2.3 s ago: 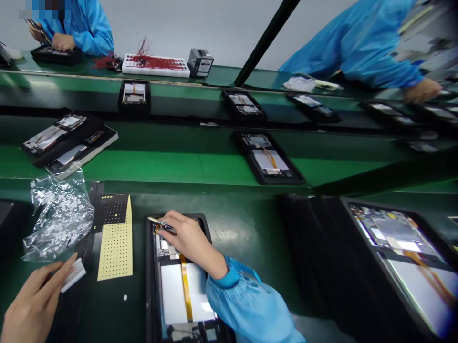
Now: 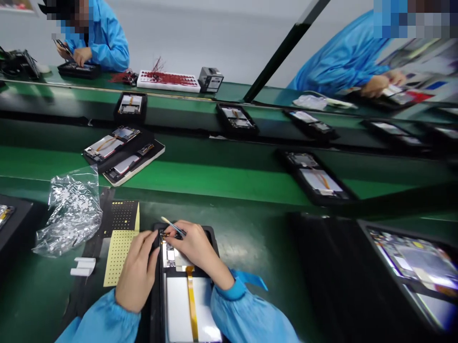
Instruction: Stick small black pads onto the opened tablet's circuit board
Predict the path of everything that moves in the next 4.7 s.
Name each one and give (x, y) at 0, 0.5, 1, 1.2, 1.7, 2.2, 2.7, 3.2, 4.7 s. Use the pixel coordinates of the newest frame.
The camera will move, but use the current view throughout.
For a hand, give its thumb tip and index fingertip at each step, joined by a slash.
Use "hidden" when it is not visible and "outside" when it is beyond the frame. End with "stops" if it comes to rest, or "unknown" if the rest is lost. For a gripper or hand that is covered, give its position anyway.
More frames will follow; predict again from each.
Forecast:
light blue tweezers with yellow end: (173, 227) (173, 226) (173, 224) (174, 223) (171, 223) (171, 222) (204, 232) (181, 293) (193, 230)
yellow sheet of black adhesive pads: (122, 242) (122, 242) (122, 242) (122, 242) (122, 242) (122, 242) (124, 250) (129, 292) (125, 235)
left hand: (156, 250)/(161, 234) (158, 235)/(162, 220) (157, 237)/(162, 223) (156, 237)/(163, 224) (157, 236)/(161, 226) (158, 245)/(166, 229) (126, 208)/(123, 207) (126, 258)/(128, 263) (160, 260)/(163, 239)
right hand: (169, 238)/(166, 237) (168, 237)/(166, 236) (168, 239)/(166, 236) (168, 236)/(166, 235) (168, 236)/(167, 237) (170, 235)/(168, 236) (189, 229)/(183, 251) (160, 283)/(168, 295) (178, 230)/(184, 232)

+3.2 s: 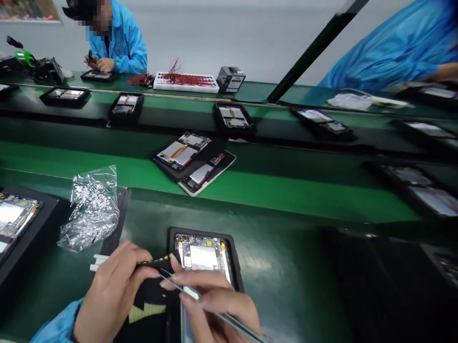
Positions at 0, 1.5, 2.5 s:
light blue tweezers with yellow end: (211, 307) (214, 238) (208, 243)
yellow sheet of black adhesive pads: (149, 295) (142, 237) (142, 237)
left hand: (149, 262)/(151, 267) (178, 266)/(180, 244) (174, 264)/(187, 244)
right hand: (185, 292)/(199, 308) (197, 236)/(203, 239) (193, 241)/(195, 246)

